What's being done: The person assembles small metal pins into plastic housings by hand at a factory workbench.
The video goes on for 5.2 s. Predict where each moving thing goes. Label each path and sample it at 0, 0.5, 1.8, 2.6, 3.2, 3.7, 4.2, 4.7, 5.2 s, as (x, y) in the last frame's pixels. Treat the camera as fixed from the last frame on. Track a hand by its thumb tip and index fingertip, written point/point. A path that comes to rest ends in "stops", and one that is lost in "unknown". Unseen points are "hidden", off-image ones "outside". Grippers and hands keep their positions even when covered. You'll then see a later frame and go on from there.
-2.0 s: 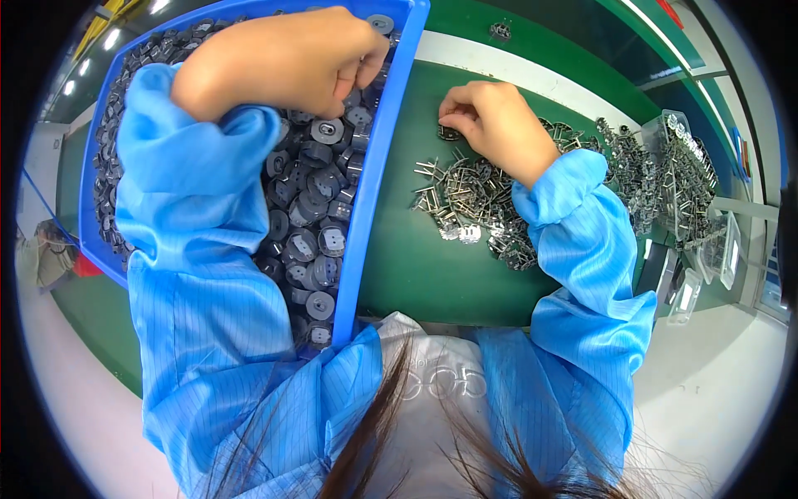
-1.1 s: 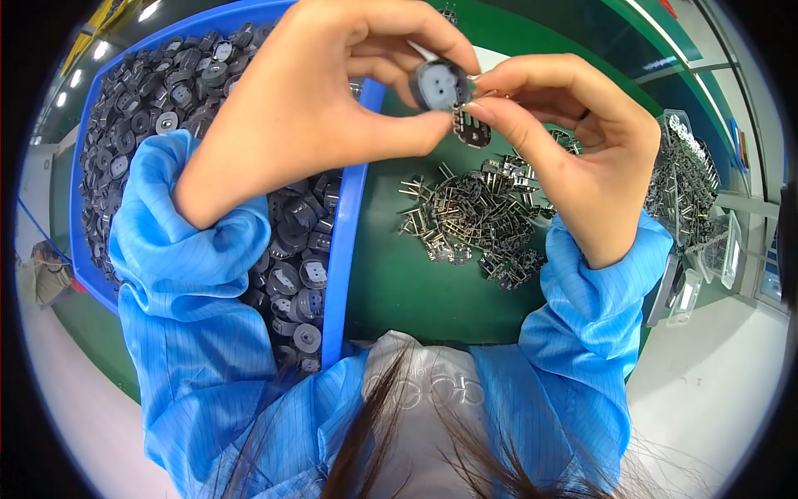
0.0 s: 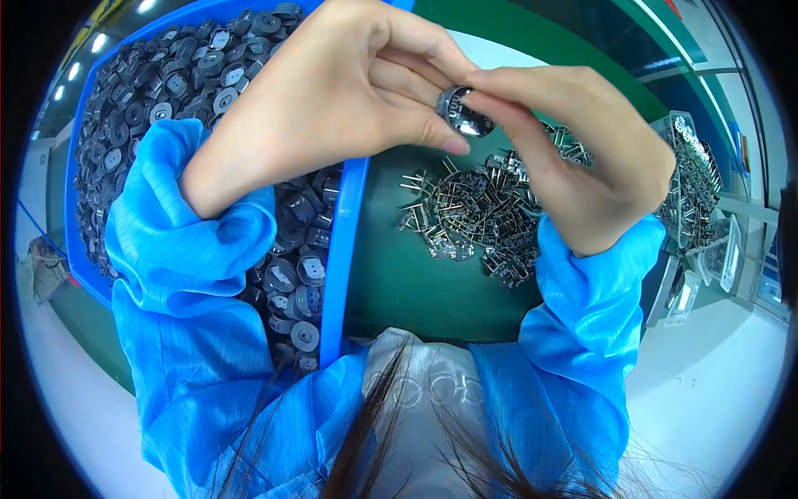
round gray plastic housing: (453, 106) (447, 95) (501, 29) (466, 17) hidden hidden hidden hidden hidden
metal two-pin insert: (471, 115) (461, 105) (501, 27) (466, 13) hidden hidden hidden hidden hidden
round gray plastic housing: hidden hidden hidden (432, 92) (448, 99) (450, 105) (449, 99) (451, 90) (453, 88)
metal two-pin insert: hidden hidden hidden (501, 129) (473, 104) stops
left hand: (437, 131)/(458, 87) (425, 105)/(453, 73) (297, 95)/(304, 68) (434, 122)/(415, 81) (445, 131)/(448, 73) (456, 137)/(450, 81) (451, 128)/(443, 71) (434, 101)/(451, 66) (433, 107)/(443, 74)
right hand: (498, 94)/(498, 66) (470, 101)/(453, 56) (509, 38)/(513, 25) (496, 122)/(486, 100) (481, 94)/(482, 67) (484, 93)/(491, 72) (488, 85)/(493, 65) (483, 84)/(474, 56) (470, 87)/(458, 28)

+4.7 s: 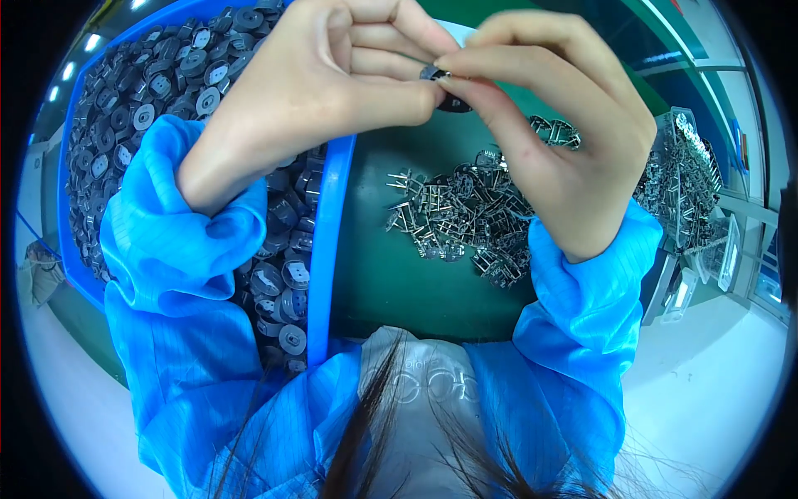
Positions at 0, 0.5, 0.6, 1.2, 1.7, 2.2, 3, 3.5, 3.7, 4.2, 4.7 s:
round gray plastic housing: (440, 84) (443, 82) (444, 68) (527, 37) (527, 37) (527, 37) hidden hidden hidden hidden hidden
metal two-pin insert: (454, 94) (459, 97) (456, 84) (527, 34) (527, 34) (527, 34) hidden hidden hidden hidden hidden
round gray plastic housing: hidden hidden hidden hidden (296, 35) (434, 70) (434, 60) (436, 89) (432, 85) (440, 68) (533, 35)
metal two-pin insert: hidden hidden hidden hidden (533, 82) (522, 66) (467, 75) (455, 92) (449, 89) (450, 89) (529, 32)
left hand: (417, 99)/(435, 61) (416, 105)/(427, 70) (430, 95)/(430, 60) (269, 99)/(288, 65) (318, 61)/(299, 37) (464, 68)/(451, 67) (448, 119)/(457, 51) (427, 120)/(434, 63) (427, 115)/(433, 67) (423, 101)/(421, 47) (329, 46)/outside
right hand: (469, 80)/(458, 51) (455, 84)/(443, 20) (442, 70)/(435, 16) (547, 34)/(552, 24) (531, 94)/(518, 78) (535, 55)/(518, 34) (482, 79)/(489, 47) (468, 81)/(472, 55) (468, 83)/(470, 63) (447, 91)/(436, 28) (523, 25)/(521, 15)

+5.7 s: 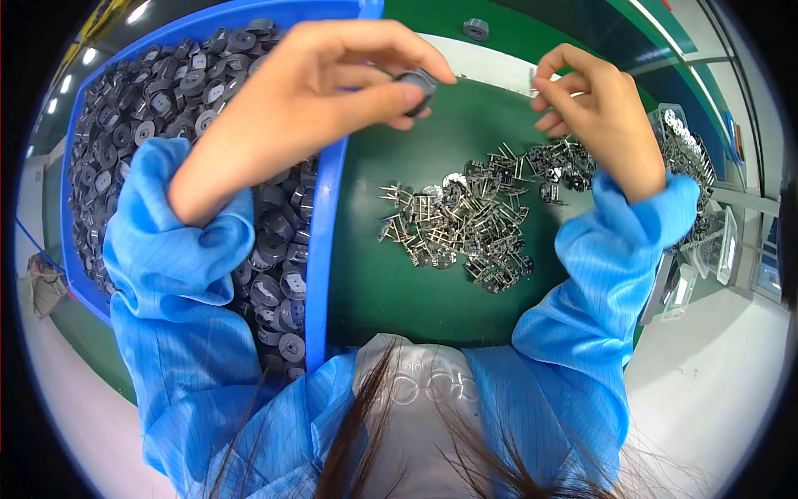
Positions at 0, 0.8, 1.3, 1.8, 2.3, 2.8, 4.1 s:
round gray plastic housing: (415, 91) (401, 78) (427, 94) (422, 105) (421, 91) (416, 96) (506, 37)
metal two-pin insert: (535, 82) (428, 119) (443, 97) (438, 106) (436, 97) (433, 100) (503, 34)
left hand: (418, 101)/(446, 73) (413, 94)/(432, 62) (420, 120)/(443, 66) (412, 126)/(427, 88) (419, 117)/(438, 78) (414, 123)/(425, 80) (313, 47)/(335, 3)
right hand: (535, 95)/(536, 91) (436, 110)/(433, 79) (456, 80)/(459, 53) (457, 91)/(447, 75) (463, 91)/(451, 67) (463, 85)/(463, 64) (518, 32)/(512, 18)

